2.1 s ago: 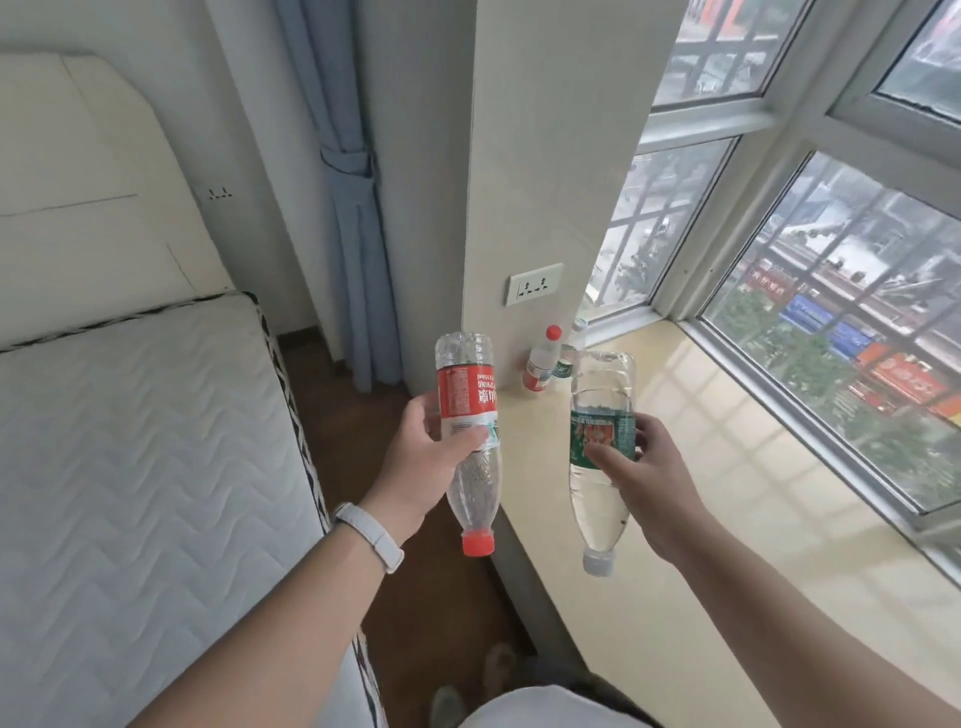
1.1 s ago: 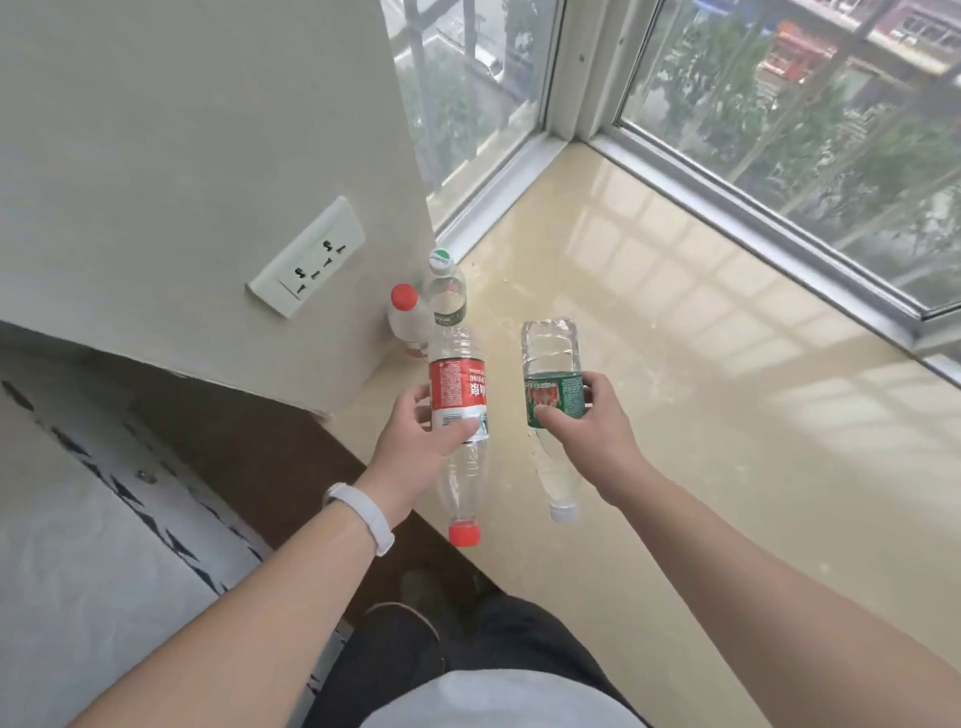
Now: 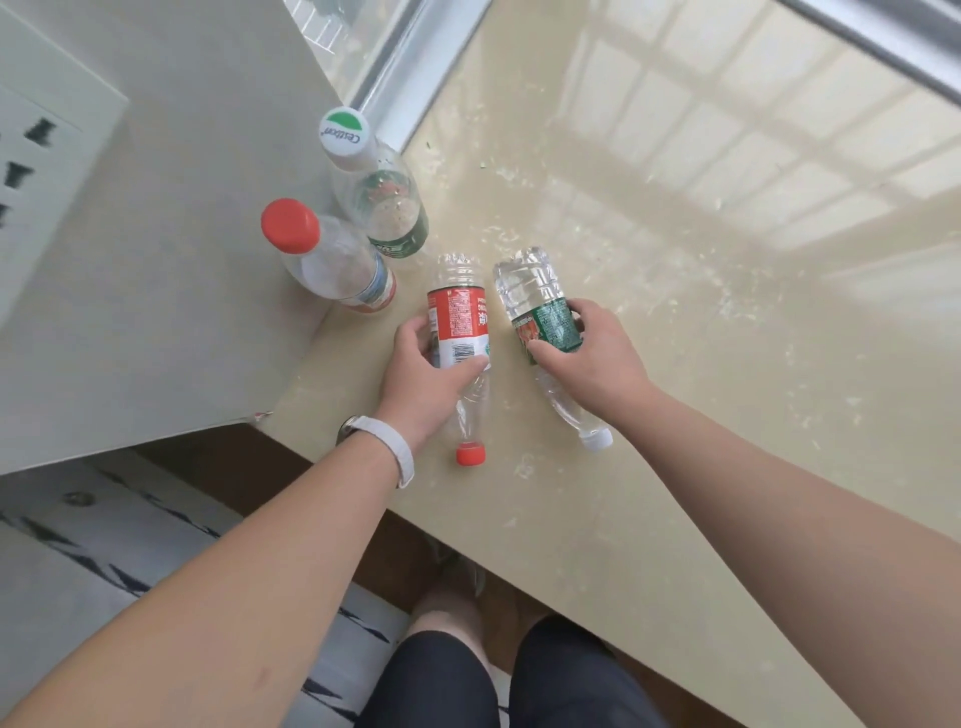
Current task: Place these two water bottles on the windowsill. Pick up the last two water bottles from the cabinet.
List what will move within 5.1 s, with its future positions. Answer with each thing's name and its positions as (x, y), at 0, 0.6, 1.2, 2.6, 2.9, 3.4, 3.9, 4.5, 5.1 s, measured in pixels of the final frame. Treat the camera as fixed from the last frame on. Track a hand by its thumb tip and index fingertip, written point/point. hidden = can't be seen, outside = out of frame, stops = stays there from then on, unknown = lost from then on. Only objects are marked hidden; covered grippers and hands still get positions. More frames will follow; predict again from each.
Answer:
empty red-label water bottle: (463, 353) (458, 381) outside hidden hidden hidden hidden hidden hidden
green-label water bottle: (550, 342) (599, 358) outside hidden hidden hidden hidden hidden hidden
left hand: (482, 362)/(434, 317) (468, 406)/(470, 326) outside/(599, 640) unknown
right hand: (529, 343)/(555, 307) (620, 387)/(625, 333) outside unknown

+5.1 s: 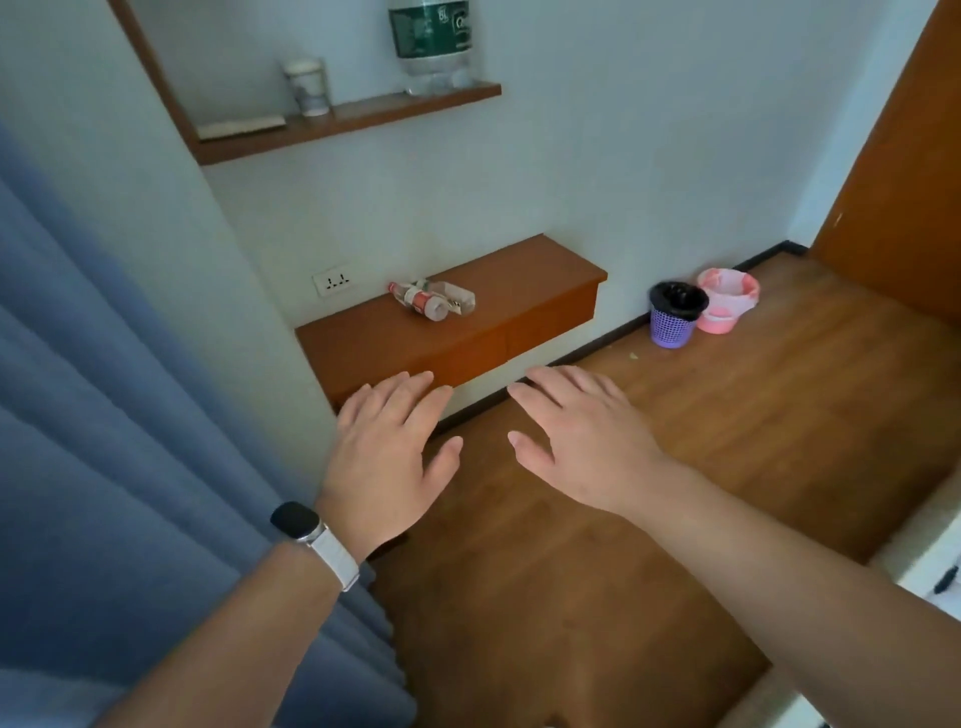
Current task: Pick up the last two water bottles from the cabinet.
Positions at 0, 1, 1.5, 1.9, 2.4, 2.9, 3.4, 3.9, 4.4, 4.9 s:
left hand: (454, 436)/(437, 396) (399, 288)/(394, 273) (385, 274)/(381, 263) (396, 265)/(387, 257) (430, 268)/(418, 257) (433, 270)/(420, 269) (425, 288)/(416, 293) (426, 290)/(416, 301) (423, 292)/(414, 299) (419, 281)/(406, 284)
right hand: (513, 433)/(516, 394) (437, 282)/(451, 272) (422, 263)/(434, 259) (431, 247)/(430, 240) (469, 225)/(465, 222) (462, 253)/(459, 251) (443, 279)/(450, 275) (439, 292)/(447, 288) (441, 290)/(450, 289) (443, 262)/(441, 274)

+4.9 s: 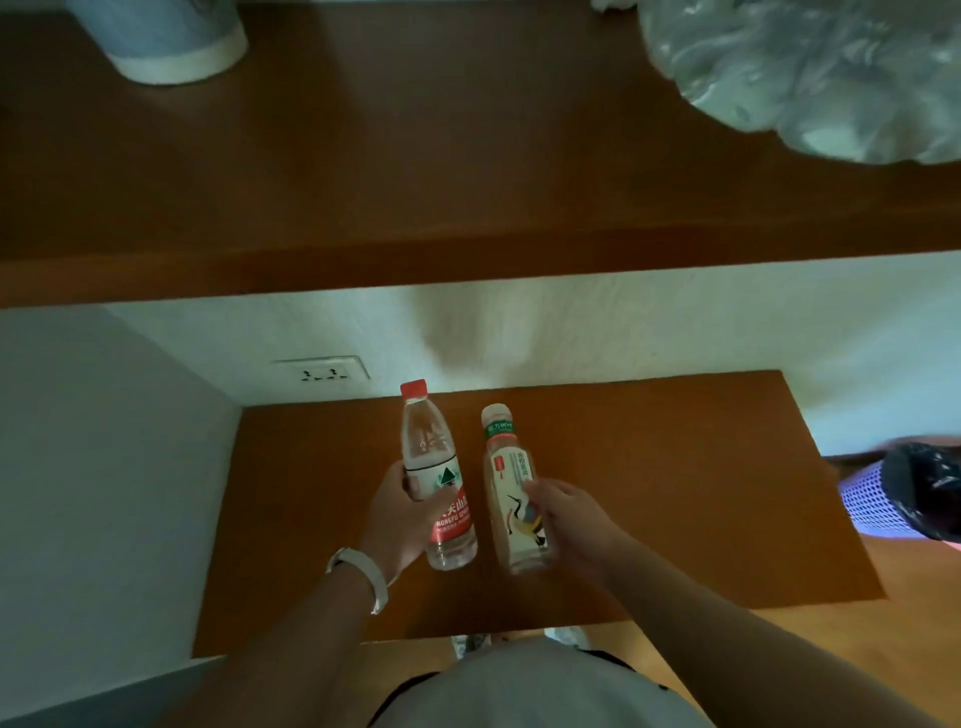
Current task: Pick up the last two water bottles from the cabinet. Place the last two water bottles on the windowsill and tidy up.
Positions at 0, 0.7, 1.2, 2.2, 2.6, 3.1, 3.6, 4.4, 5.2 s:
red-label bottle with water inside: (437, 480) (439, 513) (380, 643) hidden hidden hidden hidden hidden hidden
square tea bottle with white cap: (515, 492) (567, 479) (516, 560) outside hidden hidden hidden hidden hidden
left hand: (456, 492)/(436, 469) (476, 528)/(436, 500) (440, 659)/(360, 638) unknown
right hand: (524, 488)/(513, 494) (579, 496)/(569, 460) (569, 615)/(512, 542) unknown

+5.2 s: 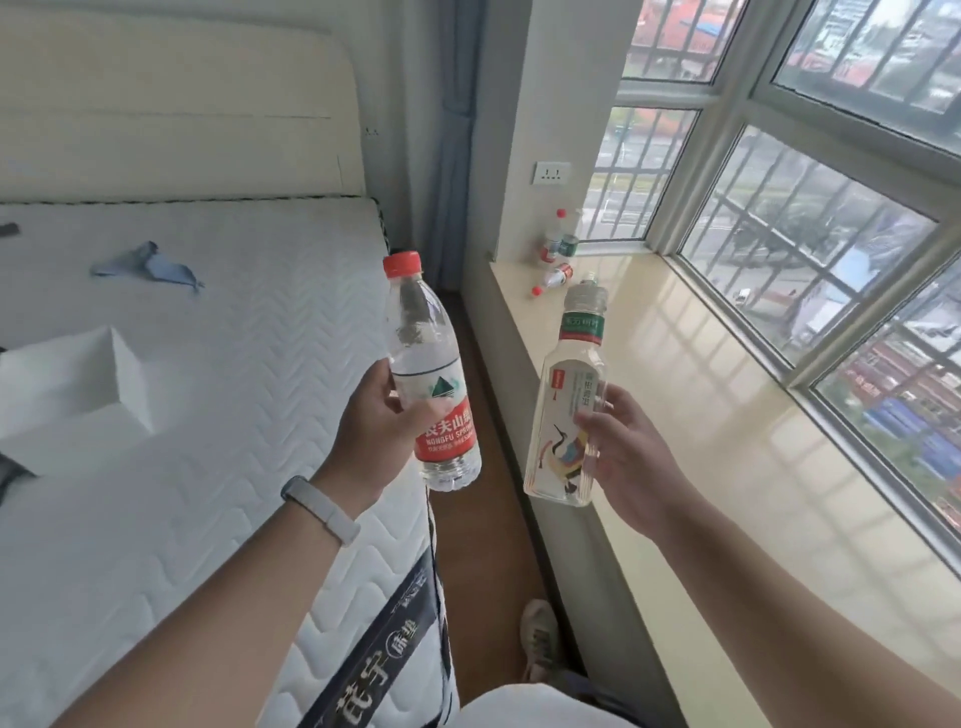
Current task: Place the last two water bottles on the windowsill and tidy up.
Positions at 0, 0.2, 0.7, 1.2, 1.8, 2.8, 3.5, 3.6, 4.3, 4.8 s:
red-label bottle with water inside: (431, 378) (409, 353) (524, 257) (592, 203) (524, 157) (529, 161) (525, 211) (522, 218) (516, 229) (516, 230)
square tea bottle with white cap: (568, 402) (539, 360) (601, 267) (641, 225) (585, 177) (572, 184) (544, 220) (541, 224) (530, 236) (531, 237)
left hand: (447, 399)/(429, 367) (424, 370)/(404, 343) (528, 277)/(504, 270) (587, 229)/(571, 214) (525, 184)/(518, 168) (530, 187)/(520, 183) (524, 238)/(518, 223) (521, 245)/(515, 228) (516, 253)/(509, 240) (517, 252)/(509, 246)
right hand: (578, 419)/(572, 390) (548, 378)/(544, 355) (603, 284)/(594, 275) (639, 241)/(631, 234) (584, 192)/(586, 194) (568, 202)/(571, 204) (542, 240)/(546, 227) (539, 243)/(542, 232) (532, 254)/(537, 240) (529, 255)/(537, 247)

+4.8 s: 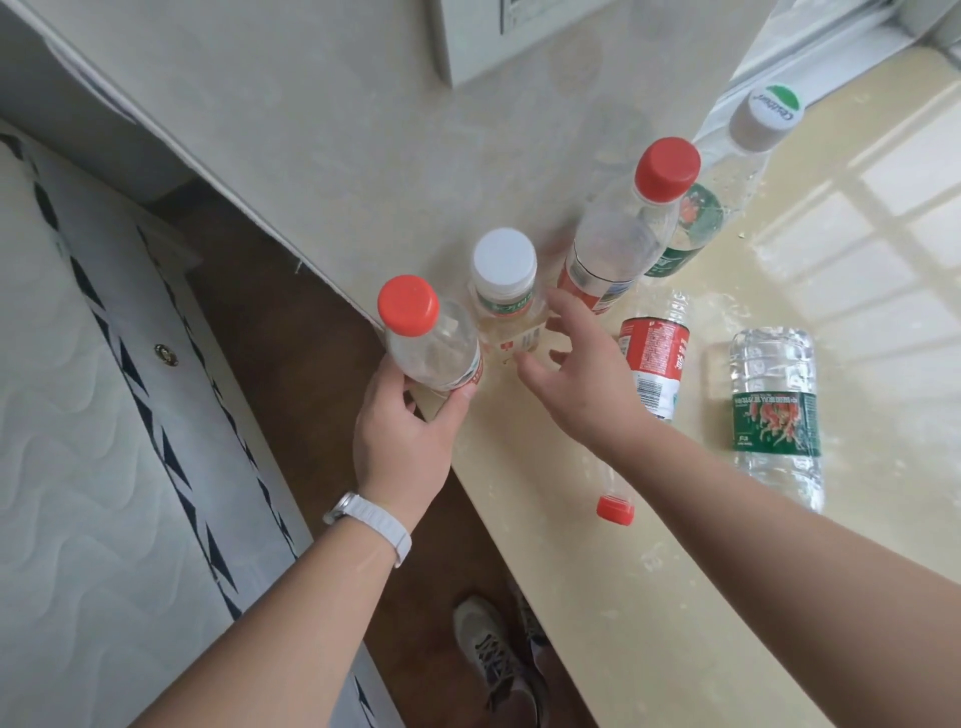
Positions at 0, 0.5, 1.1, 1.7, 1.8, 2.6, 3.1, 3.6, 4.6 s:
empty red-label water bottle: (646, 390) (646, 390) (646, 390) (646, 390) (646, 390) (666, 425) (623, 372) (639, 314) (642, 319)
green-label water bottle: (776, 435) (776, 435) (776, 435) (776, 435) (776, 435) (762, 444) (762, 466) (801, 321) (743, 283)
left hand: (472, 385)/(432, 350) (472, 378)/(421, 342) (528, 489)/(520, 446) (629, 422)/(655, 406) (634, 414)/(673, 399) (661, 450)/(695, 388) (679, 413)/(637, 337) (700, 348)/(652, 290) (712, 358)/(636, 306)
right hand: (519, 355)/(535, 290) (549, 339)/(531, 279) (729, 417)/(719, 372) (839, 498)/(780, 433) (833, 490)/(771, 425) (796, 454)/(755, 419) (780, 496)/(810, 433) (750, 365)/(795, 323) (708, 336)/(745, 272)

